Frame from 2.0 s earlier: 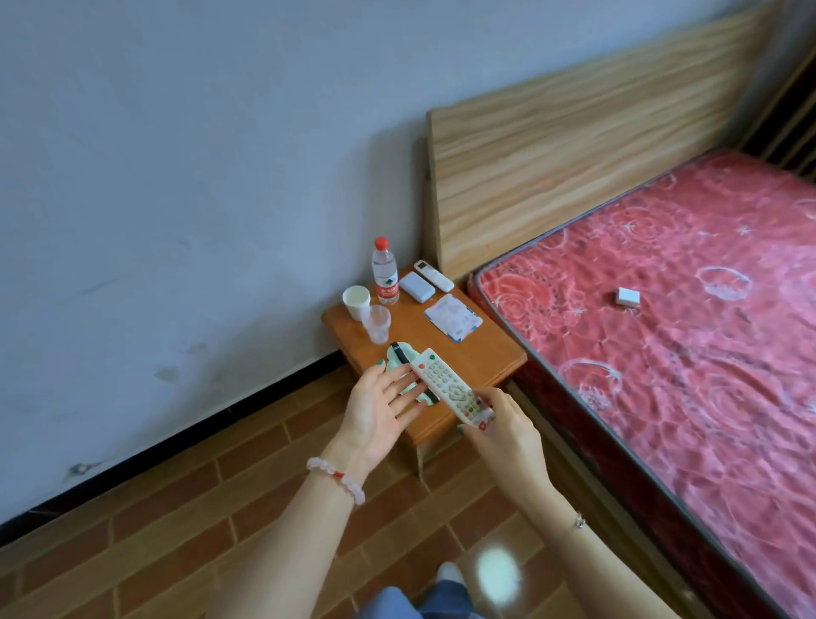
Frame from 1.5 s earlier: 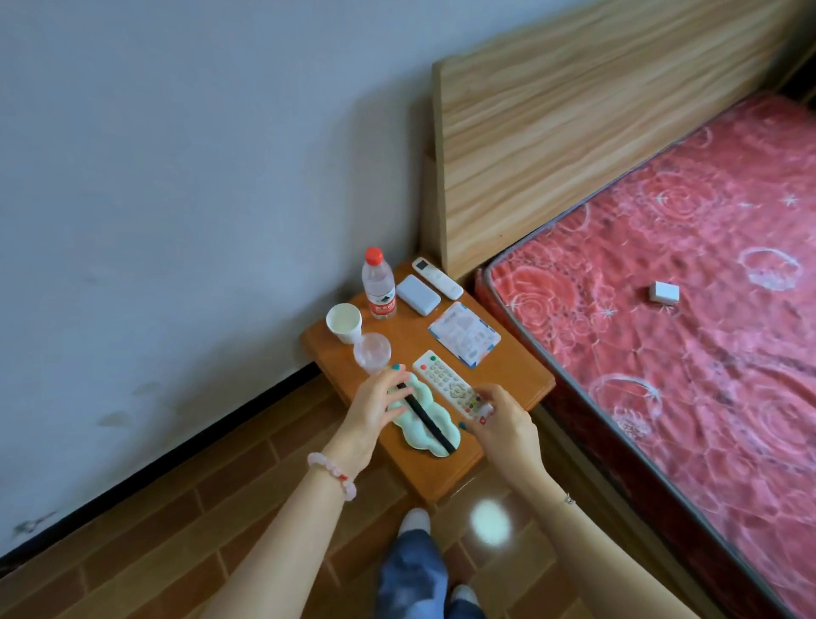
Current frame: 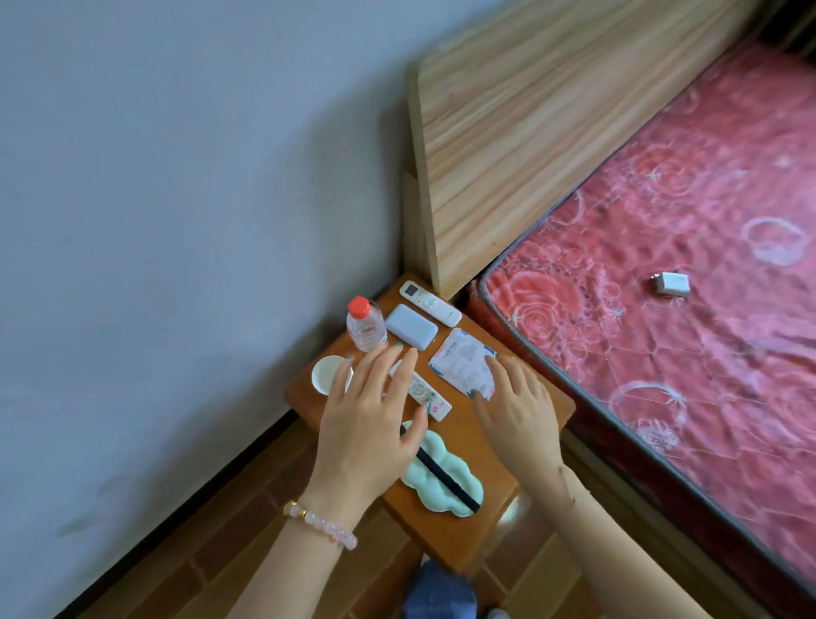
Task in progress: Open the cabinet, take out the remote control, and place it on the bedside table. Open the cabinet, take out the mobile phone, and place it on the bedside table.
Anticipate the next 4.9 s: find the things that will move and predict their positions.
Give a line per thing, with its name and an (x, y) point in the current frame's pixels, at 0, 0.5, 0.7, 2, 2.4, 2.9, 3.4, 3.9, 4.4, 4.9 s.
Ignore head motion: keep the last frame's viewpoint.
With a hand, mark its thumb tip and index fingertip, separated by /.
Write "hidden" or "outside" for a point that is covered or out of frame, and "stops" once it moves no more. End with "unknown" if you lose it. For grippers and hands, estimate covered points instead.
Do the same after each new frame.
left hand: (423, 405)/(409, 353) (808, 535)/(809, 411) outside unknown
right hand: (477, 390)/(491, 362) outside outside unknown

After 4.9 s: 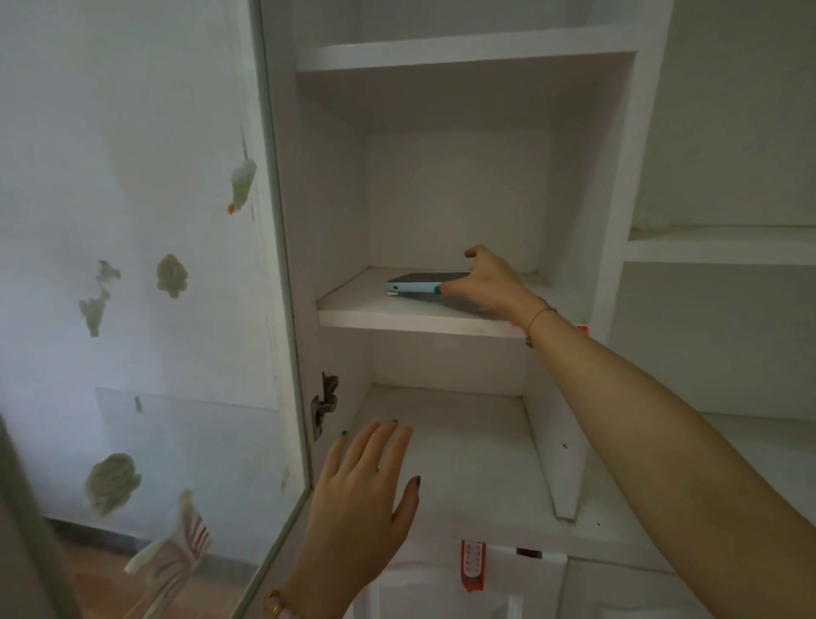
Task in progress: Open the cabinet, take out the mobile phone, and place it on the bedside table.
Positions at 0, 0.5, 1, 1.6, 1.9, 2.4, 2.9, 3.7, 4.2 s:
mobile phone in light blue case: (433, 283) (472, 332) (453, 556) outside outside hidden hidden hidden hidden
left hand: (415, 476)/(406, 433) (393, 440)/(402, 410) (350, 519)/(390, 525) outside outside unknown
right hand: (437, 284)/(466, 249) (483, 365)/(530, 294) outside/(509, 505) outside outside unknown

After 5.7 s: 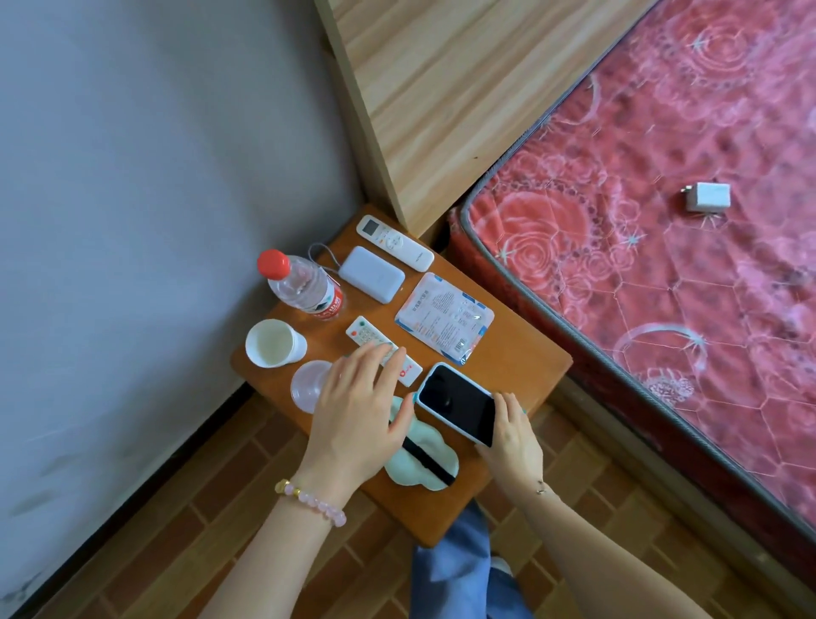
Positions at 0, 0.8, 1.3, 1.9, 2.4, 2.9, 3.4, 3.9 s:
mobile phone in light blue case: (456, 403) outside hidden hidden hidden hidden hidden hidden
left hand: (408, 395)/(397, 359) outside unknown
right hand: (479, 447)/(492, 402) outside unknown

